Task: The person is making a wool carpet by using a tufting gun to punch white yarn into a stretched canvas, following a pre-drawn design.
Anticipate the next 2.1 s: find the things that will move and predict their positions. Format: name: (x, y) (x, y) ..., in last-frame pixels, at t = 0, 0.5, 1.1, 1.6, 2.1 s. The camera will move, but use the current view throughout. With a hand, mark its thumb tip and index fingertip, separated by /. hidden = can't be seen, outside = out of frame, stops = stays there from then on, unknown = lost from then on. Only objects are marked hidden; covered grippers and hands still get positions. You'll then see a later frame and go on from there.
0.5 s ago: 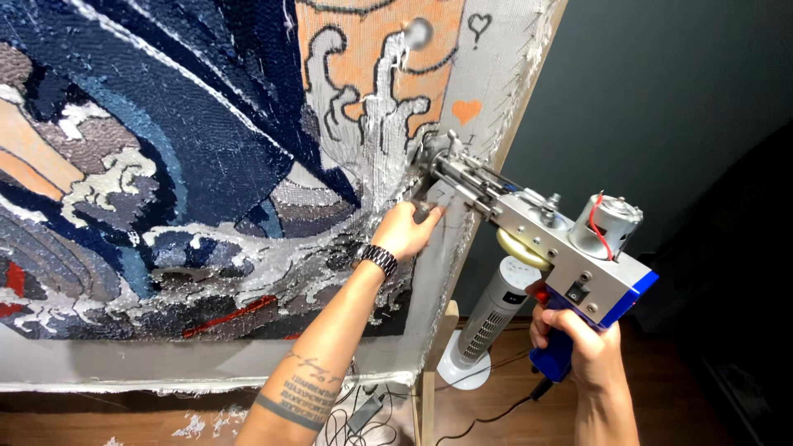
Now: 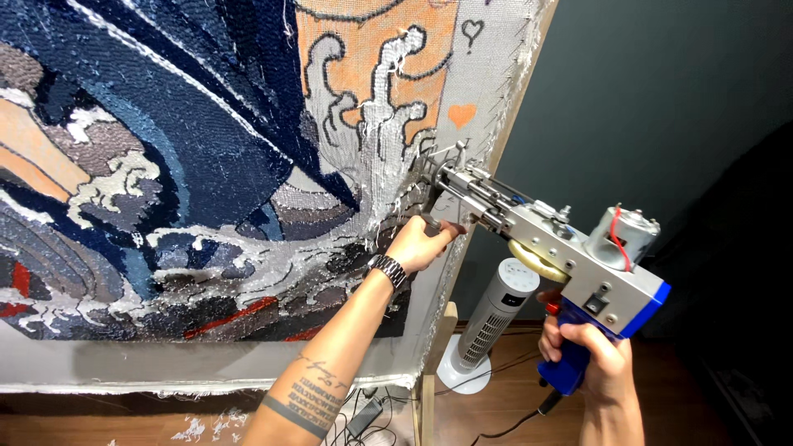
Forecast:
silver and blue tufting gun: (572, 265) (602, 284) (622, 295) (569, 279) (560, 270)
left hand: (456, 225)/(462, 240) (471, 232)/(474, 243) (479, 236)/(474, 250) (458, 260)/(450, 273) (454, 254)/(442, 261)
right hand: (566, 326)/(544, 299) (596, 349)/(567, 312) (612, 362)/(580, 318) (573, 347)/(553, 319) (562, 333)/(542, 312)

